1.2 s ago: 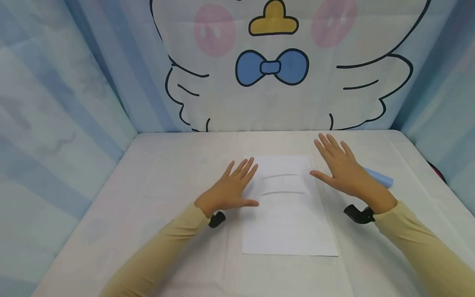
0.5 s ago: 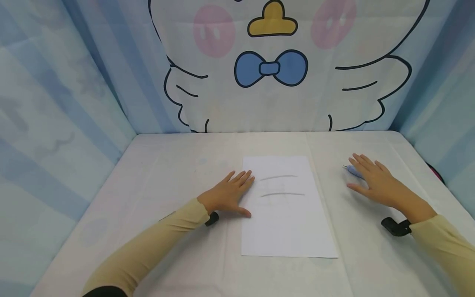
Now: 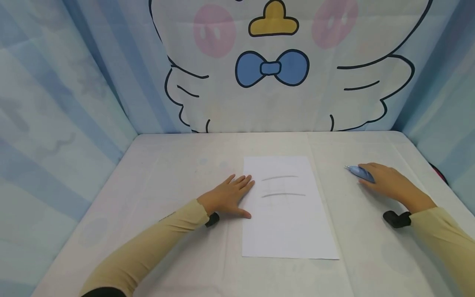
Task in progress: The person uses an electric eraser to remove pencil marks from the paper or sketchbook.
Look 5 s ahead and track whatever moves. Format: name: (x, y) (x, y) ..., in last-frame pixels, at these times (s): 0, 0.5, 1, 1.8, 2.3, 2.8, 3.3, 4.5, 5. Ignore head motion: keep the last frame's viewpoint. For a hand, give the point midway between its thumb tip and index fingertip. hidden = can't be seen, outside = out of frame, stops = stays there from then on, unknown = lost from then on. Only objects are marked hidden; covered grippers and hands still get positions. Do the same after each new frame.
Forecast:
light blue electric eraser: (364, 174) (363, 173) (362, 173) (348, 169) (337, 168) (323, 173) (321, 180) (315, 185) (314, 189)
right hand: (360, 174) (364, 174) (364, 175) (350, 170) (339, 171) (323, 174) (323, 183) (321, 189) (320, 191)

